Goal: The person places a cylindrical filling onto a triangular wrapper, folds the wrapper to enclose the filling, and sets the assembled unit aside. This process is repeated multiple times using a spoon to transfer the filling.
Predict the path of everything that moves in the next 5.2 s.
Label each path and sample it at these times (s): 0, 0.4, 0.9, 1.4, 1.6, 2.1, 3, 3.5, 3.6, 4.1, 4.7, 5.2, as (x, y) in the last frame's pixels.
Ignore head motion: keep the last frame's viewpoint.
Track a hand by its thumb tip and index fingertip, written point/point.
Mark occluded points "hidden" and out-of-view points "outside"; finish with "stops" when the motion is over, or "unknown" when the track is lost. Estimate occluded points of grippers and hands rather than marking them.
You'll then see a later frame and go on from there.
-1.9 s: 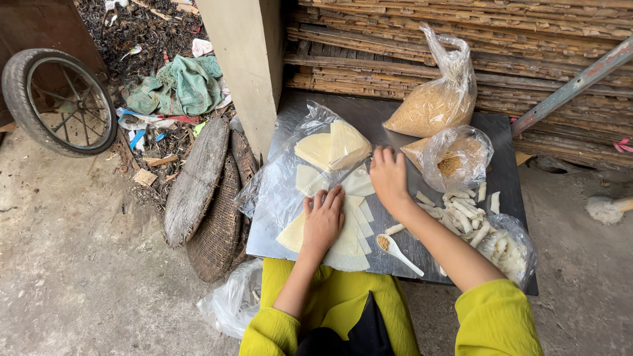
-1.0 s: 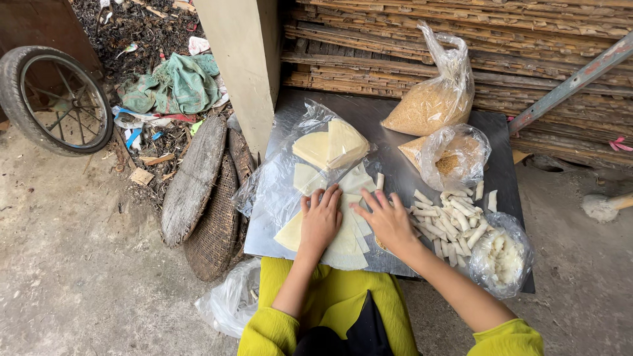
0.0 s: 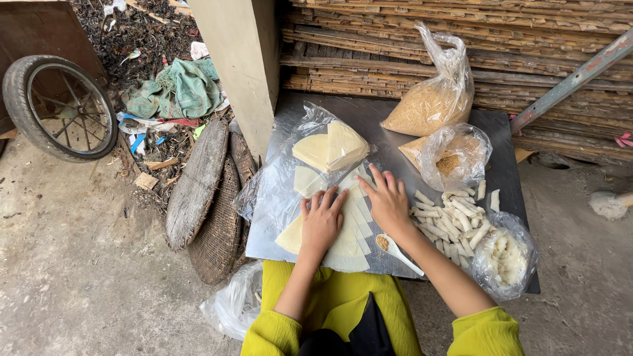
white plastic spoon: (396, 252) (396, 252) (397, 252) (404, 243) (468, 196) (454, 169) (361, 254) (360, 256) (361, 257) (359, 258) (392, 254) (404, 250)
left hand: (339, 213)/(344, 190) (340, 213)/(343, 192) (332, 227)/(339, 218) (334, 273)/(337, 262) (333, 271)/(334, 265) (335, 267)/(335, 264) (336, 269)/(337, 263) (338, 271)/(339, 264) (339, 271)/(340, 265) (339, 271)/(341, 265) (338, 272)/(345, 259) (336, 274)/(344, 261)
right hand: (374, 195)/(357, 177) (380, 193)/(377, 171) (407, 266)/(418, 255) (415, 248)/(413, 246) (481, 206)/(479, 206) (460, 170)/(457, 166) (376, 253)/(376, 250) (377, 261)/(378, 253) (378, 261)/(378, 255) (378, 264)/(377, 257) (412, 256)/(414, 252) (408, 263)/(417, 253)

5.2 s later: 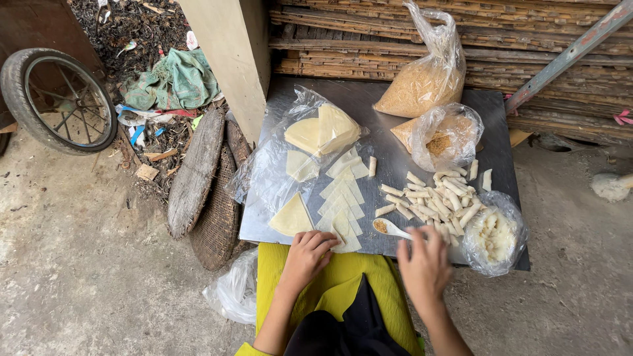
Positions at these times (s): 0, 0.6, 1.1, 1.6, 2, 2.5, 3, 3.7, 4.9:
triangular pastry wrapper: (344, 238) (345, 238) (342, 236) (339, 233) (339, 231) (337, 228) (339, 223) (337, 216) (341, 203)
left hand: (328, 254)/(336, 241) (330, 253)/(336, 241) (332, 252)/(335, 242) (333, 234)/(333, 230) (336, 237)/(335, 231) (335, 231)/(335, 226) (335, 225)/(335, 220) (333, 221)/(334, 216) (331, 221)/(330, 213)
right hand: (400, 243)/(410, 232) (353, 250)/(362, 239) (345, 250)/(352, 233) (342, 233)/(345, 230) (342, 234)/(345, 228) (340, 235)/(343, 225) (341, 226)/(342, 220) (342, 221)/(342, 211) (342, 209)/(344, 195)

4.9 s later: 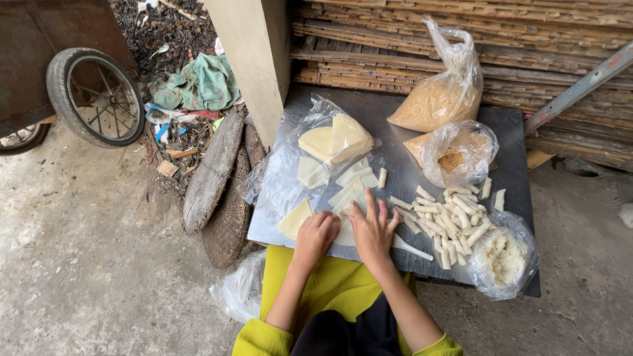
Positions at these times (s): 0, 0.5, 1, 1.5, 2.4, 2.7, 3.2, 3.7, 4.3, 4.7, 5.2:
white plastic spoon: (405, 246) (405, 246) (396, 240) (466, 182) (463, 159) (436, 185) (358, 239) (370, 236) (398, 242) stops
triangular pastry wrapper: (343, 232) (343, 232) (343, 232) (343, 232) (361, 240) (356, 238) (353, 246) (345, 245) (347, 242) (343, 238) (341, 234)
left hand: (338, 229)/(338, 221) (336, 247)/(337, 239) (340, 250)/(339, 245) (334, 252)/(332, 244) (333, 251)/(332, 241) (331, 254)/(337, 242) (333, 251)/(334, 247) (339, 252)/(341, 243) (338, 255)/(343, 247) (341, 255)/(341, 249) (342, 242)/(342, 238)
right hand: (349, 218)/(353, 204) (408, 200)/(414, 194) (406, 249)/(416, 244) (483, 187)/(483, 184) (484, 162)/(474, 160) (459, 195)/(450, 188) (379, 246)/(373, 237) (386, 246)/(384, 239) (374, 255)/(383, 247) (355, 256)/(360, 241) (349, 242)/(351, 238)

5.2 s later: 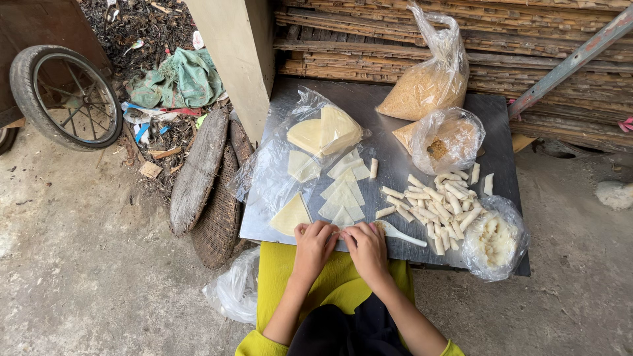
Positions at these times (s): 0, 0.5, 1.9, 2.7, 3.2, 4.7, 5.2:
left hand: (337, 236)/(336, 232) (338, 233)/(338, 230) (339, 237)/(338, 231) (337, 229)/(336, 225) (335, 225)/(335, 219) (323, 220)/(322, 217) (324, 220)/(314, 205)
right hand: (343, 235)/(344, 231) (343, 235)/(343, 230) (344, 238)/(345, 231) (345, 230)/(344, 221) (344, 226)/(343, 221) (411, 228)/(416, 222) (403, 251)/(415, 240)

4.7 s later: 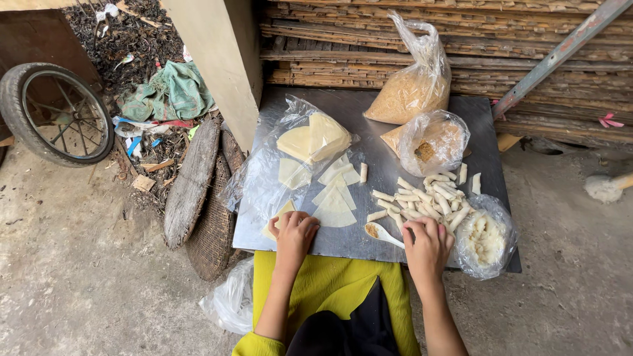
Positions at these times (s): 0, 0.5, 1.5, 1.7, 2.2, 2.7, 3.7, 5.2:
white plastic spoon: (383, 234) (386, 237) (429, 158) (426, 158) (439, 156) (340, 227) (351, 220) (356, 220)
triangular pastry wrapper: (334, 212) (334, 212) (334, 212) (339, 212) (339, 208) (323, 229) (325, 230) (316, 227)
left hand: (316, 226)/(315, 223) (318, 226)/(307, 211) (319, 225)/(327, 210) (320, 227)/(328, 220) (331, 215)/(331, 210) (311, 248)/(312, 244) (311, 247)/(317, 234) (311, 239)/(310, 237)
right hand: (403, 231)/(409, 224) (397, 253)/(408, 243) (439, 156)/(433, 154) (436, 159)/(428, 156) (462, 161)/(453, 157) (364, 230)/(357, 223) (367, 229)/(375, 219) (322, 244)/(322, 235)

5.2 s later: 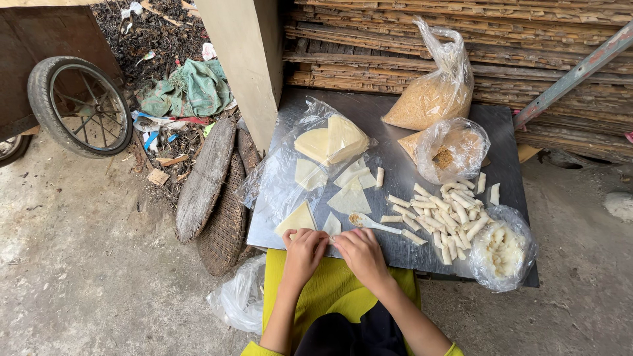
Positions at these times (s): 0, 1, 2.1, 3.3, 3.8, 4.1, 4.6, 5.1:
triangular pastry wrapper: (331, 228) (334, 233) (332, 230) (331, 234) (331, 230) (328, 227) (405, 213) (490, 197)
left hand: (325, 240)/(325, 239) (330, 245)/(329, 242) (328, 239)/(330, 233) (332, 239)/(330, 232) (328, 238)/(327, 226) (322, 233)/(322, 222) (328, 227)/(333, 213) (338, 208)/(335, 203)
right hand: (336, 246)/(337, 238) (343, 234)/(342, 228) (336, 240)/(336, 230) (339, 240)/(338, 229) (339, 238)/(338, 225) (329, 237)/(335, 214) (437, 201)/(441, 195) (378, 232)/(384, 225)

